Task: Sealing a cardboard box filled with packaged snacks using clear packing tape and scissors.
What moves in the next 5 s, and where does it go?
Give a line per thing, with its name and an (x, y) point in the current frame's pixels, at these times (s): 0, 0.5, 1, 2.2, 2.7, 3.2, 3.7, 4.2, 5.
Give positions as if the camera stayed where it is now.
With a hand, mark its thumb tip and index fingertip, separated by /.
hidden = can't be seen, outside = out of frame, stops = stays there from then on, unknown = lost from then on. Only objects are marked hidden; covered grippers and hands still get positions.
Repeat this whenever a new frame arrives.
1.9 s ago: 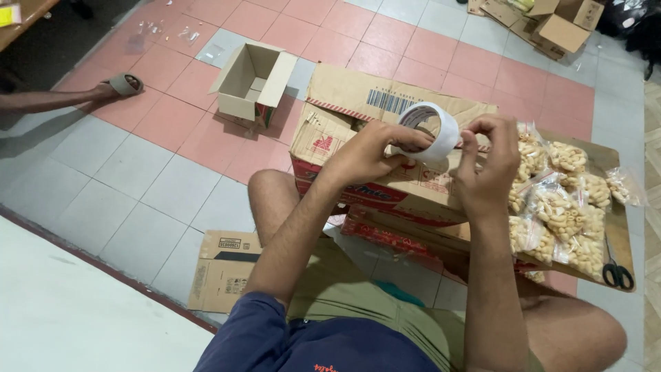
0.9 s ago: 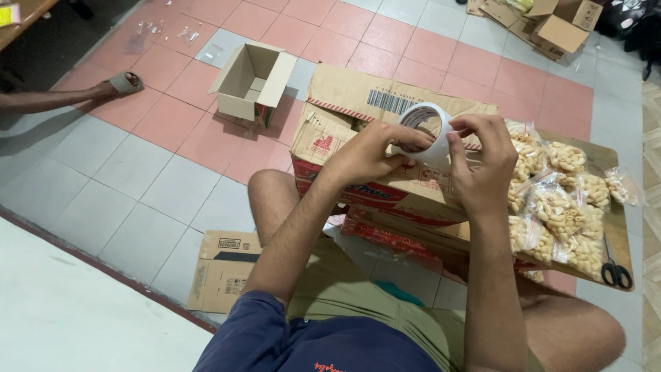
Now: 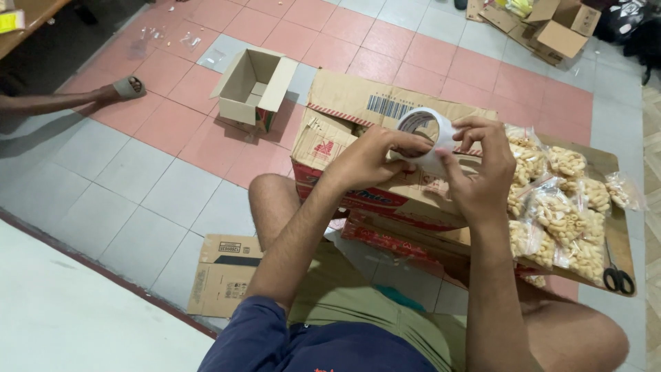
roll of clear packing tape: (427, 137) (425, 139) (432, 143) (441, 152) (438, 153) (437, 152) (439, 144) (427, 137) (425, 136)
left hand: (412, 167)/(435, 149) (411, 168)/(434, 155) (416, 170)/(435, 150) (420, 138)/(424, 123) (418, 133)/(422, 130) (418, 132)/(418, 136) (418, 134)/(420, 135) (424, 154)/(422, 127) (422, 152)/(425, 126)
right hand: (434, 147)/(462, 150) (449, 134)/(459, 119) (455, 138)/(462, 130) (416, 172)/(464, 99) (412, 172)/(453, 106) (413, 170)/(446, 107) (415, 168)/(458, 105) (423, 162)/(438, 125) (421, 158)/(431, 146)

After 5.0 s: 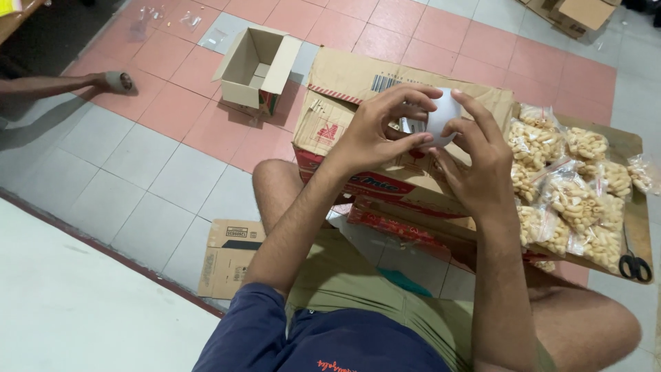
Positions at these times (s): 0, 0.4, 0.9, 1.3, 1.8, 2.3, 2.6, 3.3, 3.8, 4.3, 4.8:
left hand: (433, 134)/(437, 106) (432, 130)/(435, 99) (428, 131)/(432, 101) (427, 132)/(432, 102) (425, 129)/(431, 99) (424, 135)/(428, 98) (425, 130)/(426, 93) (426, 134)/(427, 97) stops
right hand: (431, 141)/(442, 128) (432, 141)/(455, 108) (423, 143)/(449, 119) (425, 143)/(457, 139) (427, 140)/(458, 107) (416, 149)/(444, 107) (424, 144)/(439, 110) (424, 143)/(442, 122) (453, 123)/(450, 113) (448, 112)/(452, 113) (448, 129)/(452, 135)

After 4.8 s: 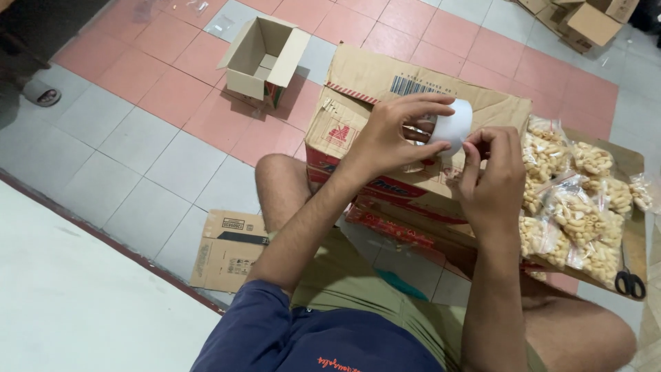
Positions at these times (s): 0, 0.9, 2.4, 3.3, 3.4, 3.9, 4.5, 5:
roll of clear packing tape: (447, 127) (448, 123) (443, 121) (457, 113) (458, 113) (459, 111) (459, 113) (472, 111)
left hand: (447, 145)/(454, 108) (444, 154)/(452, 76) (436, 129)/(454, 109) (438, 114)/(449, 93) (437, 118)/(448, 97) (440, 106)/(441, 98) (440, 111)/(440, 109) (439, 118)/(451, 73)
right hand: (469, 138)/(472, 144) (461, 120)/(465, 101) (472, 110)/(476, 114) (436, 142)/(483, 98) (437, 139)/(483, 99) (442, 138)/(481, 97) (442, 139)/(487, 98) (445, 135)/(503, 93)

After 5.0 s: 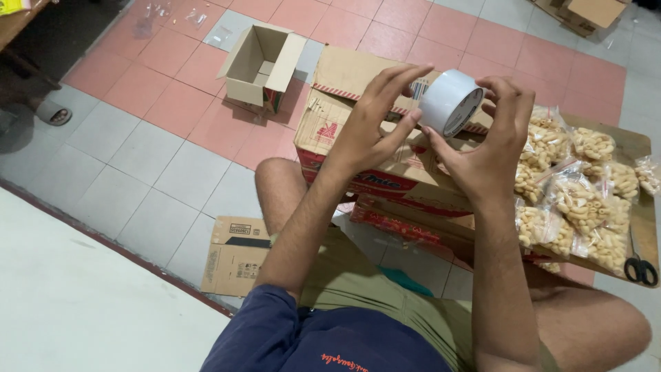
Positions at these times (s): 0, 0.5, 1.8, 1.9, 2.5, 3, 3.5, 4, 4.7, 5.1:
roll of clear packing tape: (451, 102) (454, 104) (461, 109) (458, 111) (454, 111) (460, 114) (456, 115) (441, 120) (466, 112) (456, 116)
left hand: (419, 111)/(426, 66) (423, 112)/(431, 93) (420, 99)/(425, 96) (415, 95)/(421, 93) (430, 113)/(412, 81) (423, 110)/(425, 86) (423, 105)/(417, 77) (417, 107)/(424, 82) (419, 108)/(413, 96) (413, 94)/(410, 79)
right hand: (428, 128)/(480, 82) (434, 123)/(473, 75) (431, 117)/(481, 71) (422, 125)/(477, 74) (428, 124)/(479, 72) (428, 123)/(472, 68) (428, 121)/(487, 75) (413, 141)/(462, 89) (435, 123)/(498, 77) (422, 131)/(484, 81)

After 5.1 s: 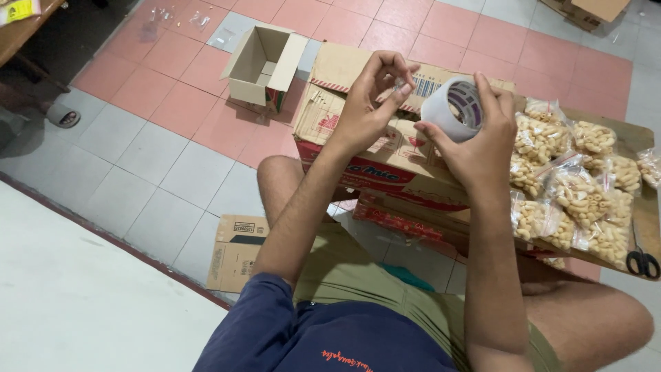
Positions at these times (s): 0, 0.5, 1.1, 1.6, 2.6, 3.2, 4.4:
roll of clear packing tape: (452, 109) (442, 110) (438, 110) (402, 117) (312, 37) (331, 39) (339, 61)
left hand: (409, 87)/(406, 72) (401, 81)/(386, 75) (391, 73)/(377, 72) (334, 85)/(322, 94) (252, 31)/(247, 36) (288, 36)/(275, 41) (313, 100)/(316, 104)
right hand: (419, 123)/(480, 73) (417, 124)/(469, 74) (409, 135)/(457, 82) (403, 132)/(429, 107) (287, 37)/(314, 9) (317, 29)/outside (331, 55)/(345, 29)

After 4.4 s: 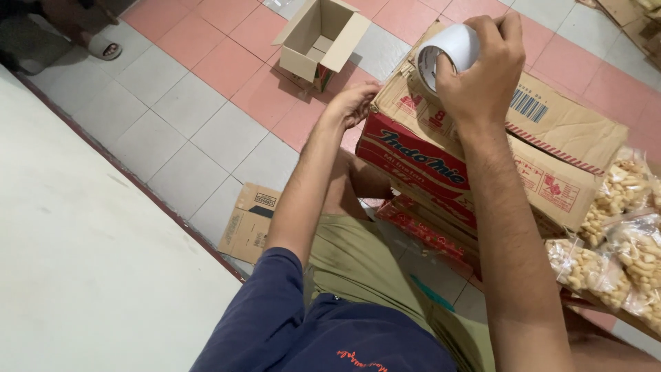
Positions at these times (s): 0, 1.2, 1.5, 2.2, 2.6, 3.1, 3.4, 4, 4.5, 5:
roll of clear packing tape: (447, 58) (509, 83) (522, 80) (550, 131) (530, 144) (529, 146) (525, 147) (521, 155) (523, 166) (513, 178)
left hand: (384, 90)/(385, 95) (408, 138)/(411, 47) (410, 83)/(406, 26) (518, 112)/(559, 85) (522, 111)/(558, 98) (518, 121)/(549, 107) (517, 123)/(545, 105) (522, 129)/(549, 116) (530, 143)/(556, 133) (516, 148)/(534, 142)
right hand: (439, 50)/(467, 24) (502, 89)/(505, 43) (533, 87)/(521, 38) (508, 163)/(554, 123) (498, 171)/(591, 101) (488, 173)/(567, 120) (484, 177)/(561, 117) (479, 185)/(565, 135) (479, 195)/(567, 145) (464, 213)/(554, 159)

